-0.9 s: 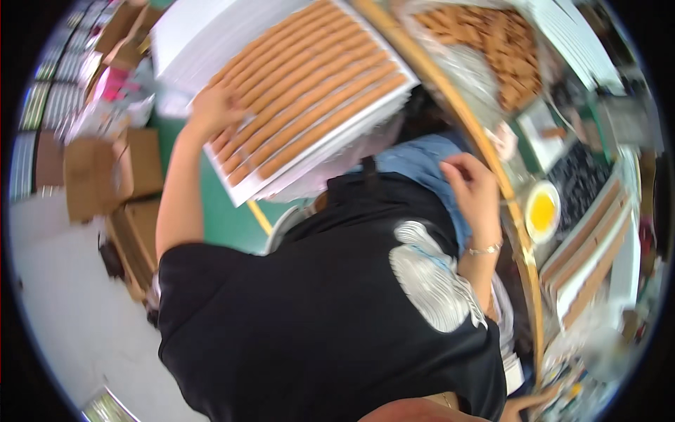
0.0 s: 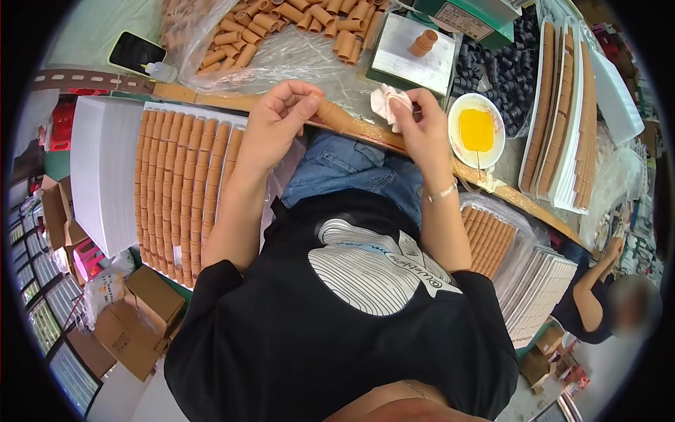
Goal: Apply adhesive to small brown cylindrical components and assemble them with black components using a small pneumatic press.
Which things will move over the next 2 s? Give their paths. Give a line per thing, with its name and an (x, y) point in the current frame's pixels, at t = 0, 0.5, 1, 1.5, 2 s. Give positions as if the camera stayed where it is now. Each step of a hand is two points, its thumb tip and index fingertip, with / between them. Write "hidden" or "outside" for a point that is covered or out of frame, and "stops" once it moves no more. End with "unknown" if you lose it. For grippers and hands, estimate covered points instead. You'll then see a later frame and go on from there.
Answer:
brown cylindrical component: (333, 115) (341, 107) (345, 116) (351, 123) (341, 125)
white wiping cloth: (388, 104) (364, 113) (371, 112) (370, 112) (362, 119)
left hand: (316, 96)/(321, 97) (343, 103)/(338, 96) (348, 118)/(336, 107) (331, 114)/(330, 100) (338, 123)/(330, 113)
right hand: (392, 108)/(398, 105) (350, 123)/(356, 104) (365, 108)/(348, 112) (383, 96)/(352, 114) (361, 112)/(348, 113)

